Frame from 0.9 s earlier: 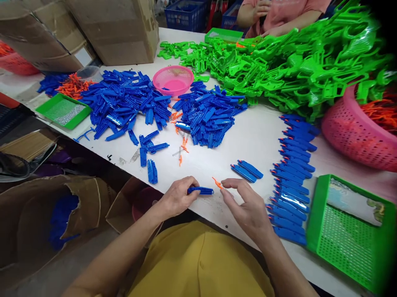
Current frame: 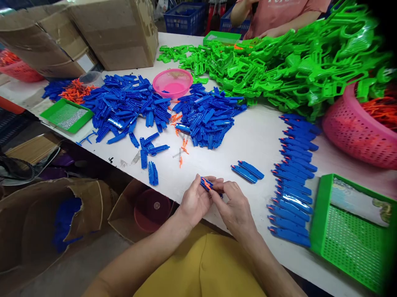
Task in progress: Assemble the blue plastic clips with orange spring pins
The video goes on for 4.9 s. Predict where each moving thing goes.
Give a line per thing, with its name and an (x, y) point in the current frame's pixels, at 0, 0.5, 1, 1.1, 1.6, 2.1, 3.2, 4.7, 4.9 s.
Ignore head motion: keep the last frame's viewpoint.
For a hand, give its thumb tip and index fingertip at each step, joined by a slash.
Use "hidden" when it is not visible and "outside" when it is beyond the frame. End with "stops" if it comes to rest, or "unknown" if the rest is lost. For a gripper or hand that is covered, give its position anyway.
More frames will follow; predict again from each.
blue clip body: (207, 185) (209, 183) (211, 185) (211, 184) (208, 183) (189, 186) (185, 195) (199, 191) (201, 191)
blue clip cover: hidden hidden hidden hidden hidden hidden (205, 178) (217, 175) (217, 175)
left hand: (200, 174)/(214, 179) (202, 174)/(218, 176) (208, 177)/(216, 174) (207, 176)/(215, 173) (207, 178)/(215, 175) (189, 179)/(194, 177) (183, 188)/(188, 184) (189, 174)/(206, 179) (190, 174)/(207, 179)
right hand: (214, 190)/(213, 190) (214, 188)/(211, 189) (215, 190)/(211, 185) (215, 191)/(210, 182) (214, 193)/(206, 185) (210, 163)/(207, 154) (212, 181)/(204, 177) (206, 194)/(203, 186) (206, 194)/(204, 186)

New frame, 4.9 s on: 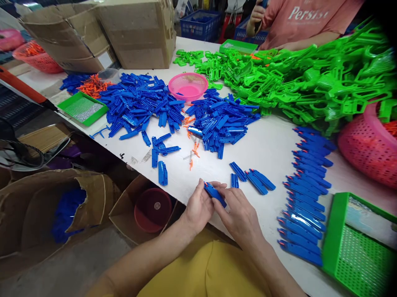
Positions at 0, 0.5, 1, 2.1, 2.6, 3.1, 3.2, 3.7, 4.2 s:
blue clip body: (213, 196) (214, 195) (218, 194) (260, 191) (268, 183) stops
blue clip cover: (215, 193) (216, 194) (218, 194) (260, 191) (268, 183) stops
blue clip body: (165, 173) (165, 173) (165, 173) (165, 173) (165, 173) (165, 173) (165, 173) (165, 167) (181, 177)
orange spring pin: (191, 162) (191, 162) (191, 162) (191, 162) (191, 162) (202, 171) (212, 178) (220, 180) (235, 208)
left hand: (202, 177)/(220, 184) (205, 178)/(222, 185) (219, 191)/(223, 183) unknown
right hand: (217, 199)/(215, 190) (217, 199)/(216, 190) (221, 201)/(219, 196) (261, 196)/(265, 192) (222, 187)/(220, 182) (203, 187)/(200, 177) (212, 194)/(208, 185) (219, 180)/(217, 180) (235, 202)/(235, 199)

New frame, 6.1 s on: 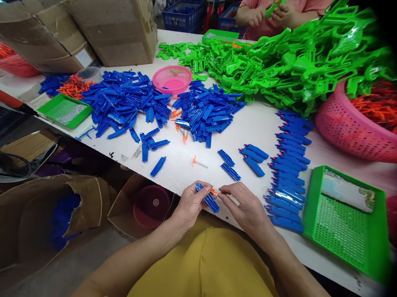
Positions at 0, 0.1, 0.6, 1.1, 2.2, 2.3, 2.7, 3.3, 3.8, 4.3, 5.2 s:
blue clip body: (208, 198) (209, 198) (210, 189) (212, 189) (209, 184) (208, 184) (207, 187) (213, 189) (211, 188) (212, 188) (220, 187)
orange spring pin: (218, 194) (220, 193) (211, 188) (211, 189) (207, 186) (206, 186) (202, 186) (208, 188) (206, 186) hidden hidden
blue clip cover: (231, 172) (231, 172) (231, 172) (231, 172) (231, 172) (231, 172) (228, 174) (233, 189) (224, 188) (214, 188) (220, 187)
left hand: (214, 187)/(210, 188) (214, 186)/(210, 188) (202, 173)/(215, 181) (209, 177)/(217, 181) (210, 178)/(213, 179) (207, 177)/(210, 177) (202, 176)/(206, 176) (211, 184)/(212, 180) (199, 173)/(211, 177) (201, 174)/(214, 177) (218, 188)/(217, 186)
right hand: (222, 196)/(219, 193) (223, 195)/(219, 192) (218, 193)/(215, 194) (217, 192)/(215, 193) (215, 197)/(209, 189) (216, 200)/(210, 189) (234, 179)/(232, 176) (237, 183)/(238, 181) (225, 192)/(225, 187) (217, 193)/(214, 189) (227, 194)/(222, 192)

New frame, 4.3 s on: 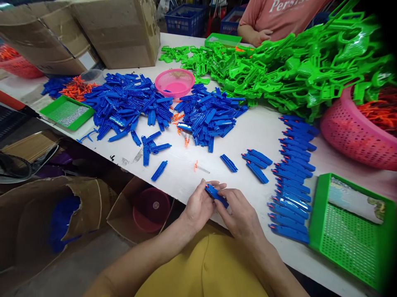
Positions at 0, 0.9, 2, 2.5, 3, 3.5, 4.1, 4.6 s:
blue clip body: (215, 195) (223, 195) (259, 169) (262, 171) stops
blue clip cover: (216, 195) (223, 194) (259, 169) (262, 171) stops
blue clip body: (159, 171) (159, 171) (158, 168) (164, 168) (187, 185) (204, 189) (205, 188) (205, 185)
orange spring pin: (200, 167) (200, 167) (200, 167) (196, 166) (206, 174) (205, 182) stops
left hand: (204, 179)/(216, 183) (222, 196)/(219, 193) (162, 168)/(158, 159) (169, 169)/(166, 166) (184, 173)/(190, 173) (199, 175)/(207, 176) stops
right hand: (219, 200)/(217, 195) (230, 202)/(225, 198) (255, 170)/(256, 165) (194, 170)/(201, 170) (209, 178)/(209, 180) (210, 187)/(206, 186) (210, 188)/(208, 189) (209, 188)/(207, 190)

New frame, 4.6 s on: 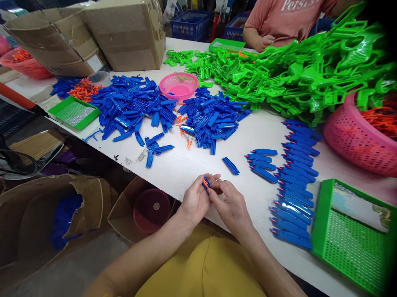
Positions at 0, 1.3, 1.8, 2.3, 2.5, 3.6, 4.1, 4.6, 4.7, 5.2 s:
blue clip body: (207, 186) (210, 192) (209, 191) (210, 193) (210, 191) (210, 185) (215, 188) (206, 192) stops
orange spring pin: (207, 182) (217, 187) (215, 185) (214, 183) (212, 185) (209, 182) (212, 188) (203, 191) stops
blue clip cover: (231, 166) (231, 166) (231, 166) (231, 166) (231, 166) (231, 166) (231, 166) (224, 161) (225, 164) (225, 177)
left hand: (203, 175)/(210, 177) (217, 178)/(212, 180) (216, 177)/(209, 179) (209, 174)/(210, 178) (202, 174)/(211, 176) (216, 184)/(214, 177) (212, 180)/(213, 175) (204, 182)/(207, 181) stops
right hand: (211, 190)/(209, 191) (221, 188)/(220, 188) (218, 189)/(216, 187) (218, 188)/(217, 187) (217, 191)/(215, 190) (216, 192)/(213, 193) (216, 196)/(214, 193) (224, 161)/(220, 157) (222, 163)/(223, 153) (228, 182)/(226, 181)

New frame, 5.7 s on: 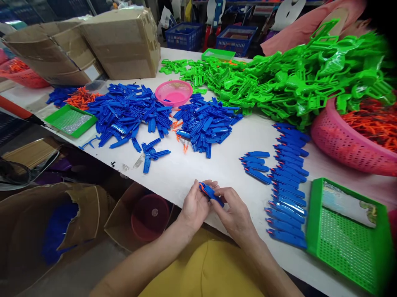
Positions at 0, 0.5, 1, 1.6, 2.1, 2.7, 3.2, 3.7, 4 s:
blue clip body: (210, 195) (212, 195) (212, 193) (212, 193) (215, 193) (216, 192) (247, 182) (248, 166) (247, 166)
blue clip cover: (212, 194) (213, 194) (212, 192) (212, 193) (215, 193) (216, 192) (247, 182) (248, 166) (247, 166)
left hand: (197, 179)/(209, 182) (203, 180)/(213, 183) (216, 187)/(214, 183) (217, 188)/(215, 184) (215, 191)/(217, 184) (216, 189)/(214, 189) (165, 169)/(165, 163) (146, 165)/(146, 163) (142, 165)/(141, 165)
right hand: (214, 199)/(214, 197) (215, 199)/(213, 195) (216, 199)/(212, 192) (215, 199)/(212, 194) (219, 198)/(217, 196) (221, 198)/(220, 196) (252, 185)/(251, 182) (255, 173)/(256, 167) (260, 163)/(258, 158)

